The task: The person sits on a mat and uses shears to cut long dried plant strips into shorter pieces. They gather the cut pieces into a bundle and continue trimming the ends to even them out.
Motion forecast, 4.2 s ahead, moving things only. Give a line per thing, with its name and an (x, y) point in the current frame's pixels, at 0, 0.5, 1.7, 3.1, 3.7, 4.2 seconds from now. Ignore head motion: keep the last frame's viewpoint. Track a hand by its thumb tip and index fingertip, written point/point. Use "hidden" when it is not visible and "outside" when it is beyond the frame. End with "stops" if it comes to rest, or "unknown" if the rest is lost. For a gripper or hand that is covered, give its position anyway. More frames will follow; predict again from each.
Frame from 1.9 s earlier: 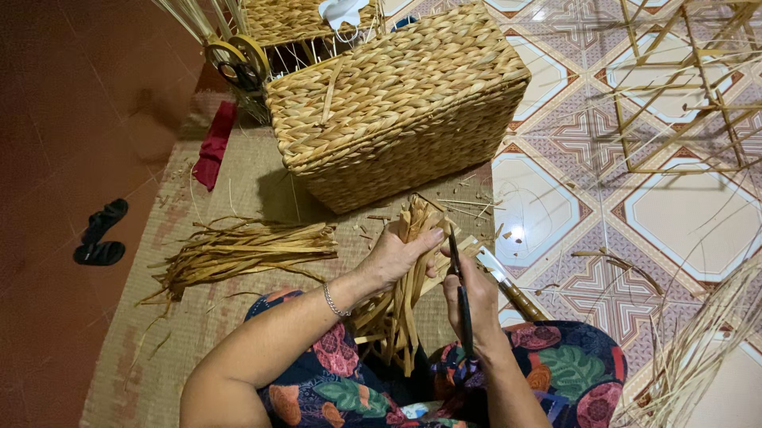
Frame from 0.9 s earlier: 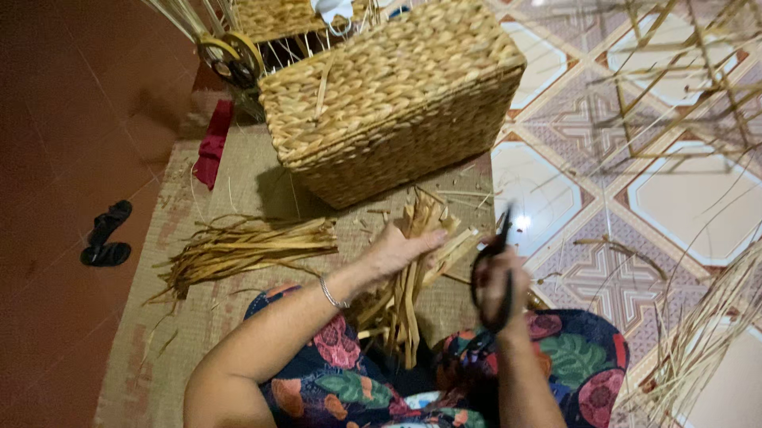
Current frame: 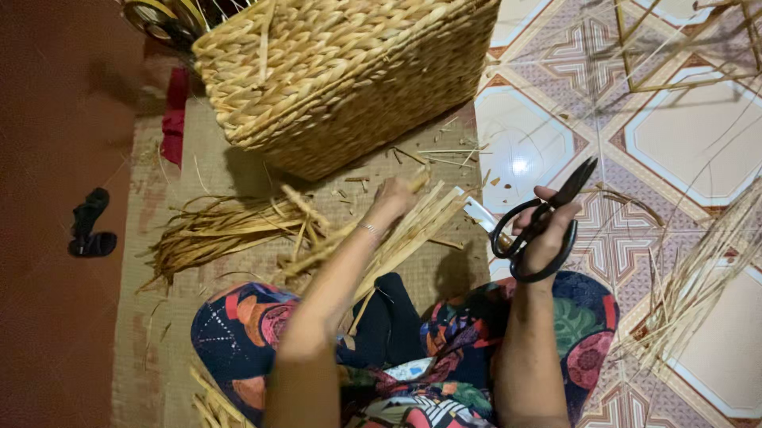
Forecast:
black metal shears: (543, 221) (513, 215) (454, 252) (595, 240) (597, 237) (549, 230)
bundle of dried plant strips: (357, 226) (390, 220) (381, 248) (388, 258) (393, 259) (414, 246)
left hand: (425, 193)/(408, 194) (436, 183)/(426, 181) (426, 198)/(429, 196) (445, 212)/(447, 196) (463, 237)/(456, 228) (468, 207)/(463, 204)
right hand: (579, 206)/(538, 190) (525, 193)/(500, 191) (442, 235)/(437, 219) (646, 226)/(589, 206) (646, 223)/(592, 206) (534, 211)/(533, 202)

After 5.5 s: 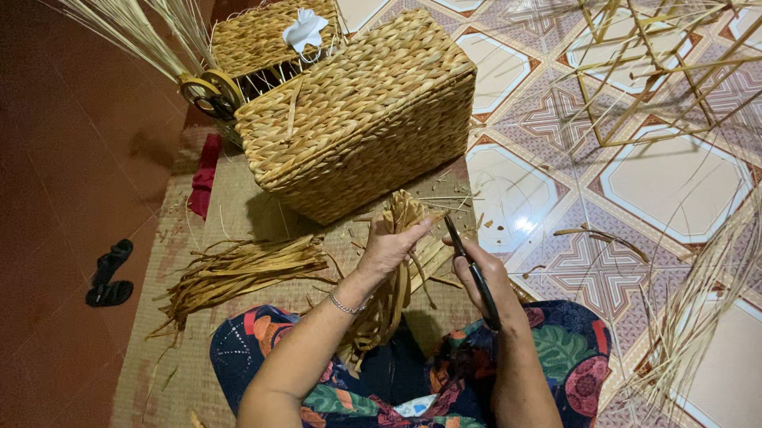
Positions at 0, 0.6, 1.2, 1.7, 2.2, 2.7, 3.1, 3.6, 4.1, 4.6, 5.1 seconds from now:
black metal shears: (472, 269) (464, 267) (467, 270) (565, 257) (550, 253) (537, 246) (512, 245) (475, 262) stops
bundle of dried plant strips: (388, 271) (390, 272) (388, 274) (330, 239) (316, 247) (381, 292) (412, 267) (377, 268) (388, 283) stops
left hand: (428, 221)/(419, 237) (433, 223)/(425, 232) (431, 223)/(417, 239) (347, 198)/(358, 207) (362, 228)/(358, 219) (451, 262)/(438, 245) (443, 232)/(439, 231) (412, 228)/(413, 219) (434, 255)/(431, 248) (459, 271)/(442, 241) (435, 262)/(436, 242)
right hand: (456, 257)/(449, 240) (457, 253)/(443, 254) (456, 254)/(447, 253) (617, 245)/(578, 225) (588, 232)/(544, 226) (558, 223)/(528, 224) (516, 222)/(497, 225) (464, 249)/(449, 231) (460, 247)/(459, 240) (460, 242)/(457, 245) (459, 242)/(455, 246)

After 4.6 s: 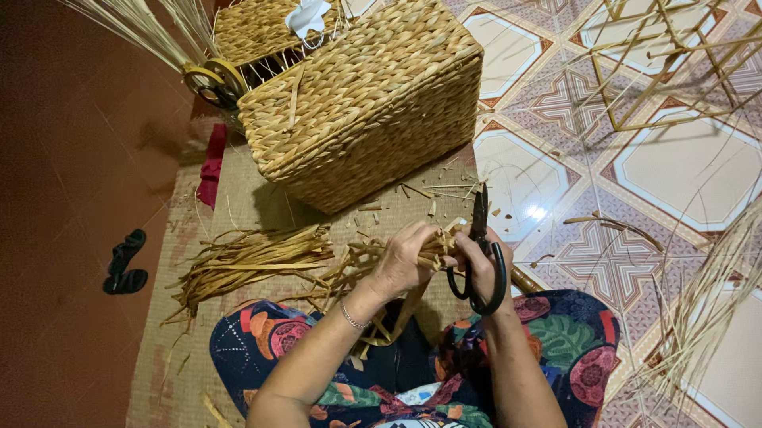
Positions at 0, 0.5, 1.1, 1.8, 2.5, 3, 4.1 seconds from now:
black metal shears: (479, 250) (476, 250) (465, 253) (451, 260) (511, 240) (535, 238) (469, 247)
bundle of dried plant strips: (391, 276) (391, 275) (386, 265) (383, 267) (389, 258) (348, 246) (404, 245)
left hand: (460, 264)/(443, 234) (436, 254)/(437, 234) (417, 215)/(419, 216) (413, 217)/(410, 222) (415, 227)/(415, 220) (384, 227)/(386, 205) (433, 205)/(430, 199)
right hand: (461, 234)/(459, 237) (460, 234)/(457, 239) (451, 247)/(449, 222) (435, 254)/(433, 229) (547, 221)/(499, 209) (523, 215)/(533, 209) (462, 230)/(448, 223)

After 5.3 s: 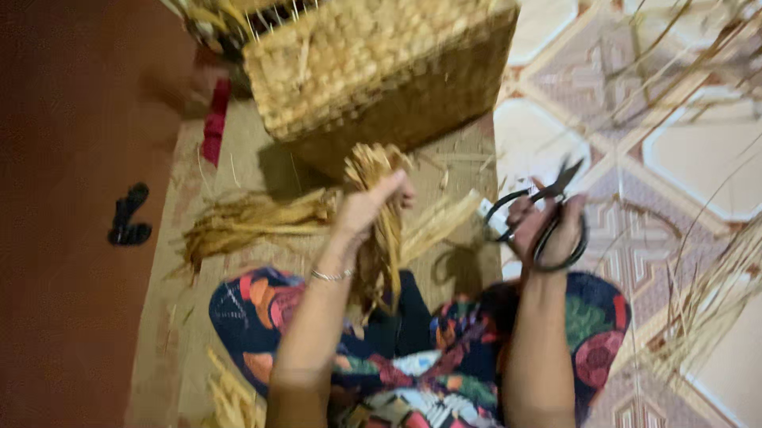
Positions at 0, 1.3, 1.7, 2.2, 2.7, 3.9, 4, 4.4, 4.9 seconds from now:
black metal shears: (543, 216) (531, 217) (491, 227) (479, 243) (500, 230) (458, 270) (456, 271) (461, 278) (438, 244)
bundle of dried plant strips: (379, 224) (356, 255) (396, 224) (400, 235) (395, 226) (374, 226) (369, 222) (356, 219) (367, 241)
left hand: (401, 176)/(408, 183) (402, 228)/(391, 224) (422, 189)/(422, 191) (435, 201)/(433, 185) (433, 189)/(432, 164) (383, 164)/(410, 169) (375, 160)/(403, 166) (367, 155)/(381, 163) (398, 184)/(397, 195)
right hand: (582, 201)/(536, 186) (536, 189)/(521, 187) (496, 206)/(471, 199) (471, 236)/(456, 211) (474, 225)/(484, 200) (432, 279)/(430, 248) (436, 277)/(431, 251) (435, 282)/(436, 252) (419, 231)/(418, 199)

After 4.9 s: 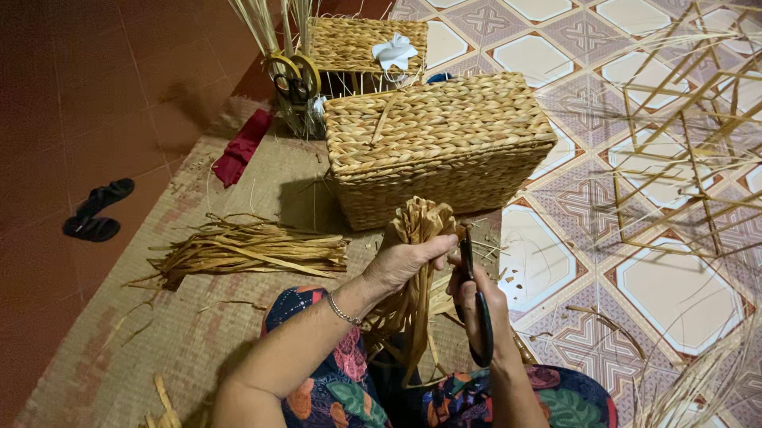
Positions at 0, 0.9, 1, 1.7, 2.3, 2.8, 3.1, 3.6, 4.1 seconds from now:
black metal shears: (473, 295) (472, 293) (475, 293) (466, 333) (477, 328) (476, 275) (471, 271) (484, 287) (434, 314)
bundle of dried plant strips: (412, 279) (415, 282) (415, 282) (462, 180) (397, 263) (347, 308) (343, 320) (336, 279) (446, 154)
left hand: (453, 238)/(449, 247) (455, 243)/(452, 254) (455, 243)/(452, 252) (497, 155)/(507, 122) (269, 191)/(271, 203) (163, 248)/(168, 254) (137, 268)/(144, 275) (162, 191)/(169, 202) (437, 93)/(432, 84)
right hand: (466, 280)/(455, 256) (474, 282)/(453, 271) (479, 278)/(455, 277) (465, 325)/(445, 295) (471, 290)/(466, 283) (472, 316)/(467, 305) (474, 316)/(468, 305) (472, 313)/(468, 301) (428, 316)/(433, 294)

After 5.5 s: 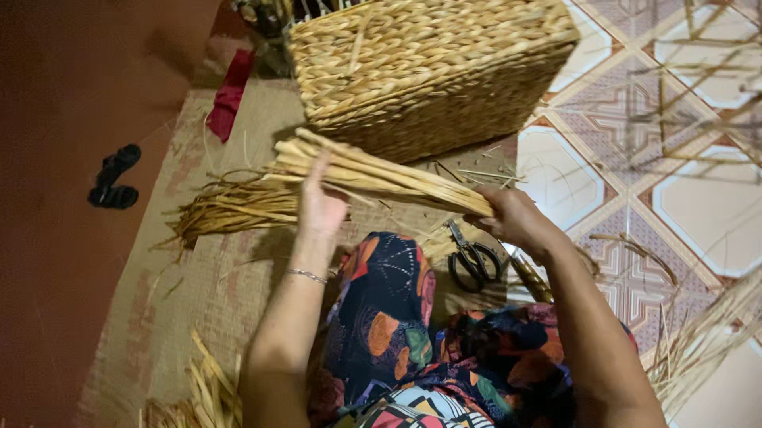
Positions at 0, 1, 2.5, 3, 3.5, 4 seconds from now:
black metal shears: (469, 257) (469, 257) (469, 257) (481, 255) (470, 256) (544, 261)
bundle of dried plant strips: (387, 178) (441, 131) (468, 198) (412, 165) (408, 160) (411, 154)
left hand: (322, 159)/(334, 154) (314, 209)/(304, 209) (505, 215)/(505, 212) (435, 169)/(420, 177) (437, 163)/(421, 168) (435, 162)/(421, 169)
right hand: (475, 220)/(468, 203) (492, 159)/(494, 136) (397, 259)/(394, 242) (462, 263)/(470, 246) (476, 270)/(485, 257) (554, 268)/(530, 231)

